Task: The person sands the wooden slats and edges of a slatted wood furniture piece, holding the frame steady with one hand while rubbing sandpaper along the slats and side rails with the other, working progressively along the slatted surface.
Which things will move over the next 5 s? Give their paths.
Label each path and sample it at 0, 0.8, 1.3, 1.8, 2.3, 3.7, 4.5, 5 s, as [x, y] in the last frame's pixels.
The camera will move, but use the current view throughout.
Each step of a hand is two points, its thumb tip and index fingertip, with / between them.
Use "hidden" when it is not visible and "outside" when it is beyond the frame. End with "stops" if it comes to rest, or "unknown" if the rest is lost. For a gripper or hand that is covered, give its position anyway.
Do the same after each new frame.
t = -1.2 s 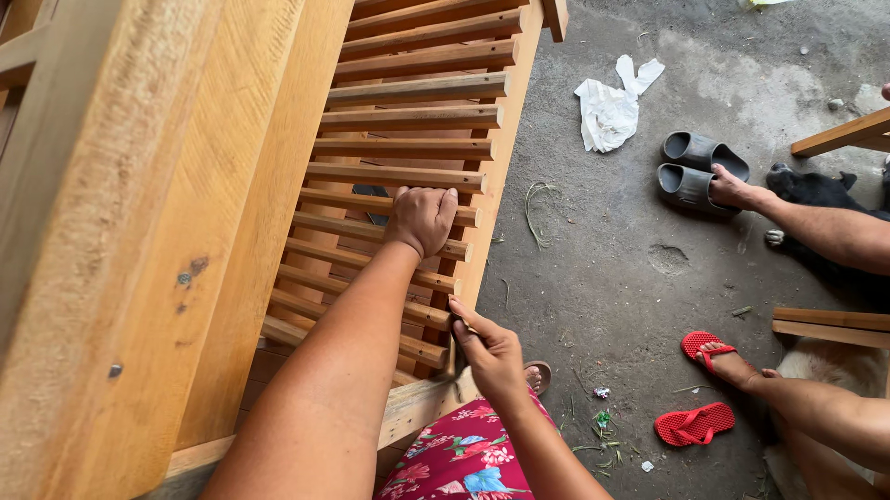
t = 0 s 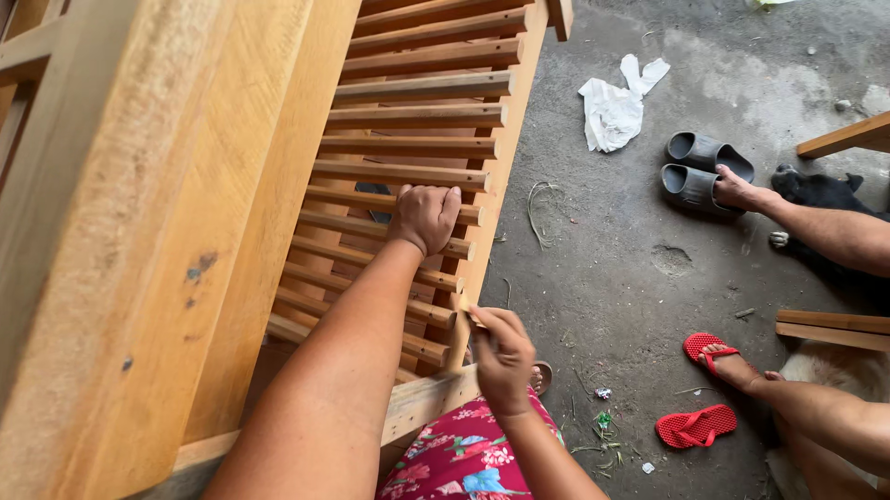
small dark sandpaper piece: [473, 319] [462, 334] [464, 326] [465, 322] [460, 337] [455, 338] [460, 343] [480, 359]
right hand: [473, 330]/[469, 314] [456, 326]/[456, 327] [456, 316]/[459, 317] [455, 318]/[458, 317] [452, 335]/[456, 333] [448, 351]/[445, 338] [458, 344]/[465, 336] [466, 326]/[473, 328]

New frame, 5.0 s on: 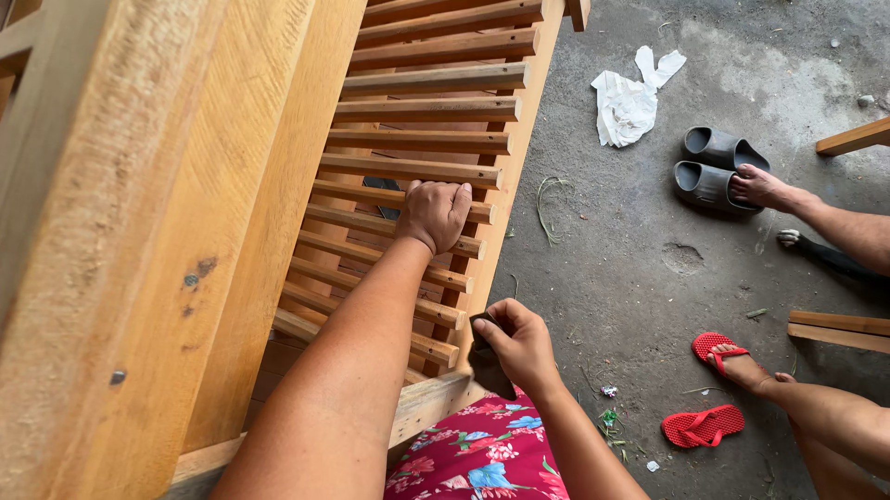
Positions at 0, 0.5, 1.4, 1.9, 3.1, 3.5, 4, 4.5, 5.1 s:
small dark sandpaper piece: [487, 357] [472, 363] [473, 350] [457, 347] [476, 323] [468, 327] [471, 339] [462, 338] [452, 337]
right hand: [473, 323]/[480, 325] [469, 325]/[464, 319] [471, 316]/[480, 287] [466, 327]/[468, 312] [458, 345]/[454, 328] [462, 342]/[458, 329] [474, 342]/[469, 329] [491, 348]/[484, 335] [465, 355]/[452, 338]

